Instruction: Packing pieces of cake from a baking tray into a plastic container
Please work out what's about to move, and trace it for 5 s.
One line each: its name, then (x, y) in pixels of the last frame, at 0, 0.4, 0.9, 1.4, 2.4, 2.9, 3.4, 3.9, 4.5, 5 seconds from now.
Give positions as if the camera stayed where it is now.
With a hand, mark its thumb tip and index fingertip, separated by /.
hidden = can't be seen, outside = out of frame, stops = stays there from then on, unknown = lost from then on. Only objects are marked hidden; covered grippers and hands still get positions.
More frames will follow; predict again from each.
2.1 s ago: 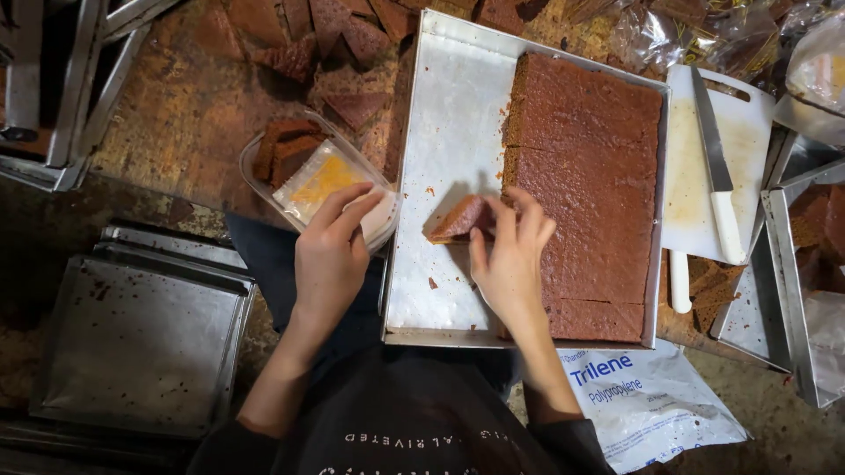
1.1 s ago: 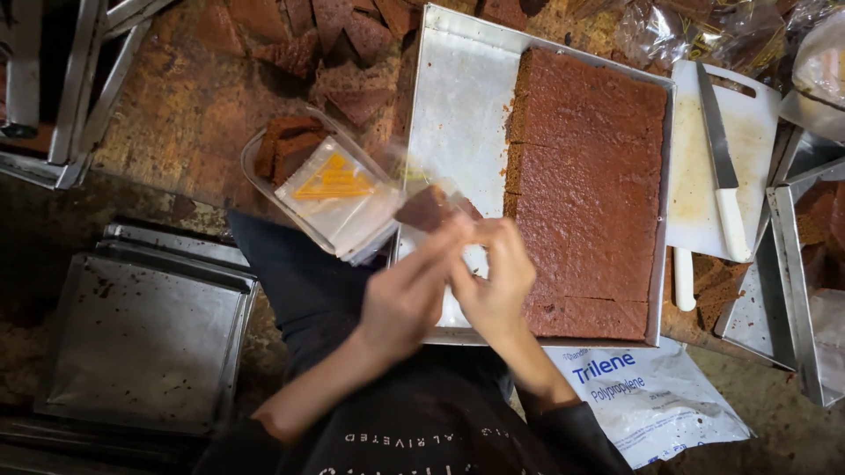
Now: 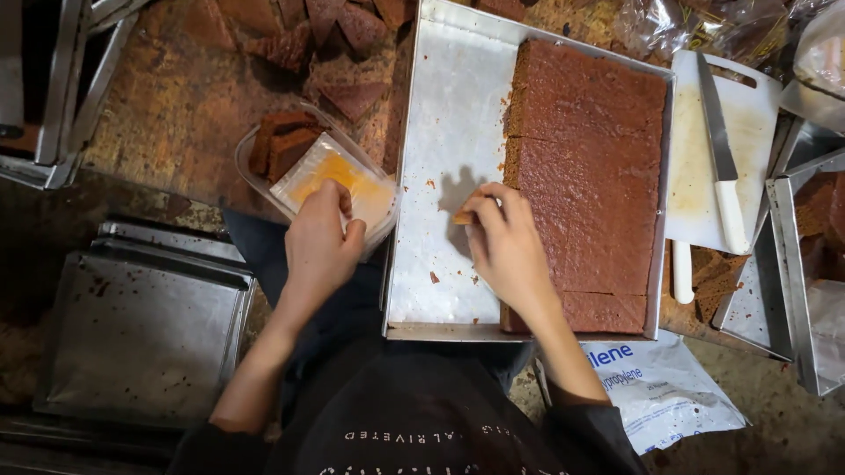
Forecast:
triangular brown cake slice: (469, 216) (401, 221) (463, 240) hidden hidden hidden hidden hidden hidden hidden
triangular brown cake slice: hidden hidden hidden (524, 303) (571, 300) (569, 253) (394, 218) (468, 235) hidden hidden
triangular brown cake slice: hidden hidden hidden hidden hidden (556, 277) (527, 231) (527, 231) (527, 231) (530, 242)
clear plastic bag with yellow logo: (333, 182) (344, 169) (450, 246) hidden hidden hidden hidden hidden hidden hidden
clear plastic bag with yellow logo: hidden hidden (334, 186) (333, 182) (340, 184) (343, 178) (385, 147) (431, 186) (574, 109) hidden
left hand: (353, 223)/(343, 210) (365, 229)/(387, 180) (444, 297)/(475, 272) (378, 211)/(343, 223) (355, 219)/(344, 209) (336, 195)/(336, 211) (382, 201)/(401, 164) (428, 241)/(464, 214) (414, 258)/(428, 256) (371, 200)/(347, 219)
right hand: (472, 227)/(465, 210) (423, 251)/(414, 252) (463, 241)/(460, 250) (475, 332)/(490, 318) (565, 302)/(573, 270) (586, 250)/(588, 250) (406, 262)/(399, 235) (460, 254)/(494, 228) (578, 212)/(601, 178) (521, 246)/(547, 256)

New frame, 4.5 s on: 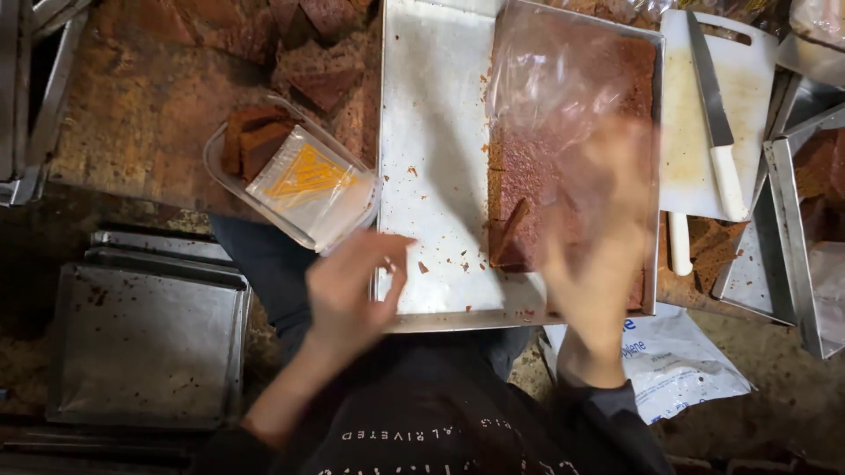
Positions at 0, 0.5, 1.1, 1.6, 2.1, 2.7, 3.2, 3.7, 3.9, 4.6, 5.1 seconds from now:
triangular brown cake slice: (510, 231) (522, 226) (395, 232) (440, 230) (448, 211) hidden hidden hidden hidden hidden hidden
triangular brown cake slice: hidden hidden hidden hidden (515, 251) (515, 251) (534, 244) (440, 245) (433, 221) (427, 195) hidden
clear plastic bag with yellow logo: (309, 182) (313, 174) (355, 135) (381, 162) (454, 230) hidden hidden hidden hidden hidden hidden
clear plastic bag with yellow logo: hidden hidden (311, 178) (311, 178) (311, 178) (311, 178) (319, 174) (318, 175) (314, 176) (427, 227) hidden
left hand: (397, 253)/(410, 250) (353, 194)/(331, 215) (379, 220)/(400, 178) (403, 199)/(407, 186) (479, 319)/(511, 296) (372, 218)/(353, 198) (336, 209)/(321, 207) (343, 217)/(355, 202) (330, 222)/(348, 190) (471, 298)/(494, 286) (362, 218)/(355, 212)
right hand: (563, 195)/(585, 157) (512, 230)/(541, 239) (403, 245)/(398, 241) (467, 251)/(465, 245) (486, 224)/(506, 199) (464, 272)/(462, 229) (534, 260)/(536, 239) (448, 277)/(487, 236) (449, 250)/(472, 213) (464, 212)/(472, 187) (515, 236)/(530, 191)

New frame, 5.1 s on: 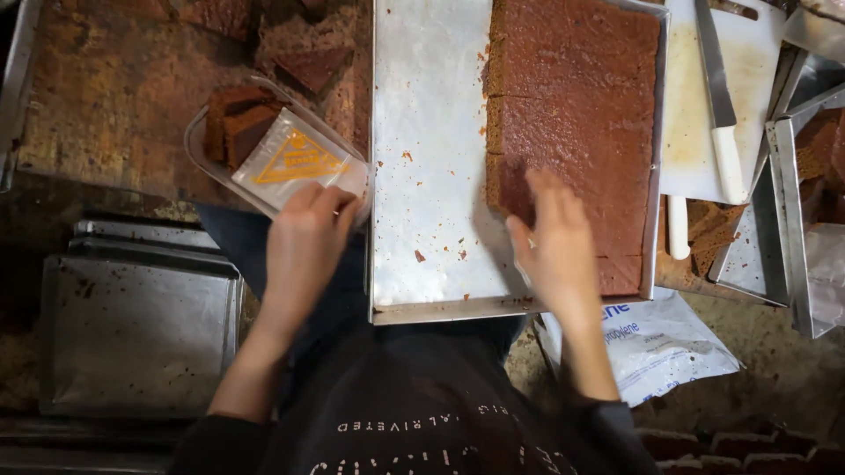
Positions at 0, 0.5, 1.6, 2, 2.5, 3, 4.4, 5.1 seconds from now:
triangular brown cake slice: (520, 201) (526, 211) (374, 191) hidden hidden hidden hidden hidden
triangular brown cake slice: hidden hidden (507, 191) (507, 191) (513, 188) (471, 209) (457, 183) (462, 190)
triangular brown cake slice: hidden hidden (529, 172) (529, 172) (536, 167) (493, 221) (500, 186) (506, 180)
clear plastic bag with yellow logo: (298, 164) (305, 159) (374, 186) hidden hidden hidden hidden hidden
left hand: (354, 205)/(346, 200) (372, 194)/(338, 194) (369, 215)/(392, 186) (395, 229)/(398, 207) (446, 292)/(438, 279) (429, 279)/(427, 273) (366, 203)/(349, 206) (329, 206)/(346, 188)
right hand: (513, 222)/(529, 175) (514, 241)/(533, 209) (398, 224)/(396, 215) (578, 123)/(678, 95) (501, 183)/(535, 160) (463, 254)/(500, 196) (454, 215)/(452, 199) (463, 223)/(478, 182)

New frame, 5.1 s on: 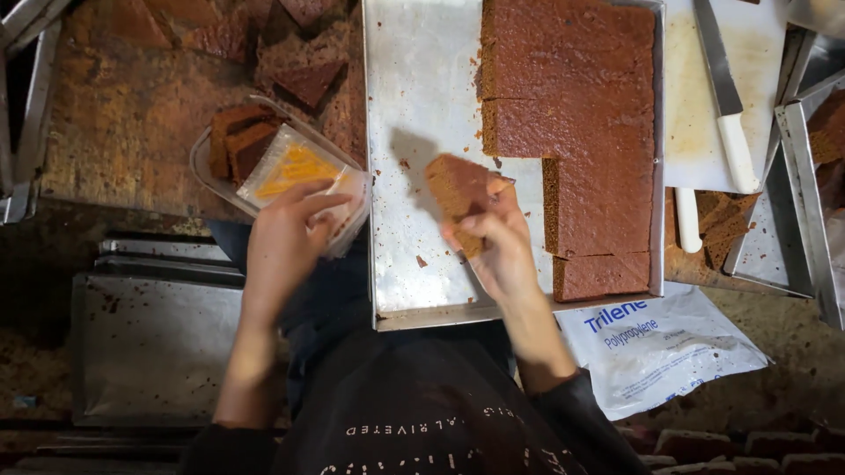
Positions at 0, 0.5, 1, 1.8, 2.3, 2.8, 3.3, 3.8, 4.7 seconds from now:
triangular brown cake slice: (458, 195) (412, 220) (424, 211) hidden hidden hidden hidden hidden hidden
triangular brown cake slice: (499, 187) (499, 187) (499, 187) (475, 173) (494, 179) (393, 183) hidden hidden hidden
triangular brown cake slice: hidden hidden hidden hidden hidden hidden outside (511, 10) (418, 192)
rectangular brown cake piece: hidden hidden hidden hidden hidden (515, 129) (515, 129) (515, 129) (533, 201)
clear plastic bag with yellow logo: (301, 175) (341, 160) (432, 228) hidden hidden hidden hidden hidden hidden
clear plastic bag with yellow logo: hidden (294, 182) (294, 182) (302, 177) (305, 176) (380, 170) hidden hidden hidden
left hand: (331, 217)/(345, 199) (381, 223)/(403, 193) (466, 331)/(493, 313) (361, 203)/(322, 224) (325, 216)/(328, 206) (404, 227)/(425, 211) (465, 316)/(459, 277) (451, 289)/(442, 269) (423, 285)/(423, 279)
right hand: (460, 227)/(474, 186) (428, 246)/(423, 206) (460, 237)/(465, 208) (473, 195)/(477, 165) (480, 189)/(492, 163) (419, 225)/(420, 210) outside outside (403, 213)/(411, 169)

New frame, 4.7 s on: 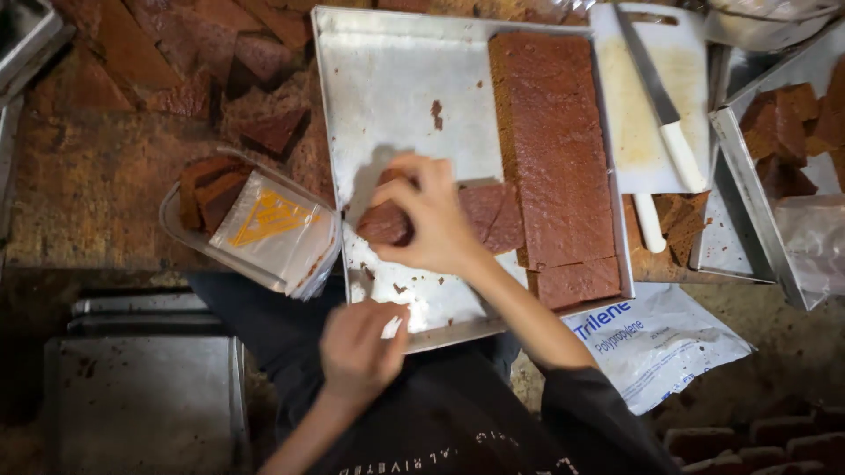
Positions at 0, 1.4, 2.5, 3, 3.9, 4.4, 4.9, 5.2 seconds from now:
triangular brown cake slice: (387, 220) (474, 189) (379, 255) (393, 239) hidden hidden hidden hidden
triangular brown cake slice: (403, 191) (513, 264) (513, 264) (513, 264) (482, 278) (488, 270) (478, 280) (496, 250)
clear plastic bag with yellow logo: (273, 227) (274, 219) (291, 208) (372, 200) hidden hidden hidden hidden
left hand: (399, 309)/(399, 304) (302, 260)/(301, 243) (333, 249)/(353, 200) (387, 254)/(413, 227) (327, 250)/(306, 264) (303, 244)/(289, 249) (298, 249)/(301, 243) (299, 249)/(320, 229)
right hand: (374, 242)/(376, 200) (514, 206)/(503, 186) (409, 279)/(388, 266) (413, 259)/(408, 242) (476, 269)/(510, 260) (468, 285)/(518, 244) (446, 298)/(473, 261) (488, 270)/(506, 231)

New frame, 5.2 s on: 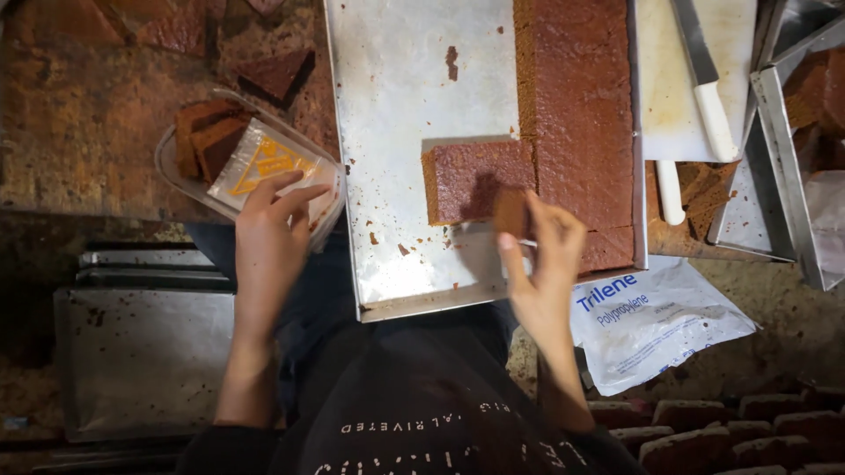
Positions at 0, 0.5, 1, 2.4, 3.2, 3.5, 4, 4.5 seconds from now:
triangular brown cake slice: (512, 214) (481, 195) (392, 220) hidden hidden hidden hidden hidden
triangular brown cake slice: (448, 189) (448, 189) (448, 189) (466, 150) (485, 146) (381, 202) (377, 200) hidden
triangular brown cake slice: (471, 172) (471, 172) (471, 172) (481, 154) (436, 162) (436, 162) (436, 162) (422, 164)
clear plastic bag with yellow logo: (273, 172) (277, 169) (288, 119) hidden hidden hidden hidden hidden
clear plastic bag with yellow logo: hidden hidden (260, 177) (271, 175) (275, 165) (287, 141) (380, 214) hidden
left hand: (305, 205)/(327, 184) (308, 205)/(324, 187) (357, 191)/(380, 148) (334, 192)/(299, 222) (300, 204)/(317, 182) (333, 204)/(349, 155) (425, 283)/(445, 265) (336, 207)/(305, 219)
right hand: (502, 235)/(525, 194) (471, 218)/(508, 198) (404, 244)/(393, 229) (458, 190)/(447, 153) (494, 150)/(489, 114) (375, 232)/(381, 193) (427, 215)/(398, 181) (427, 210)/(429, 147)

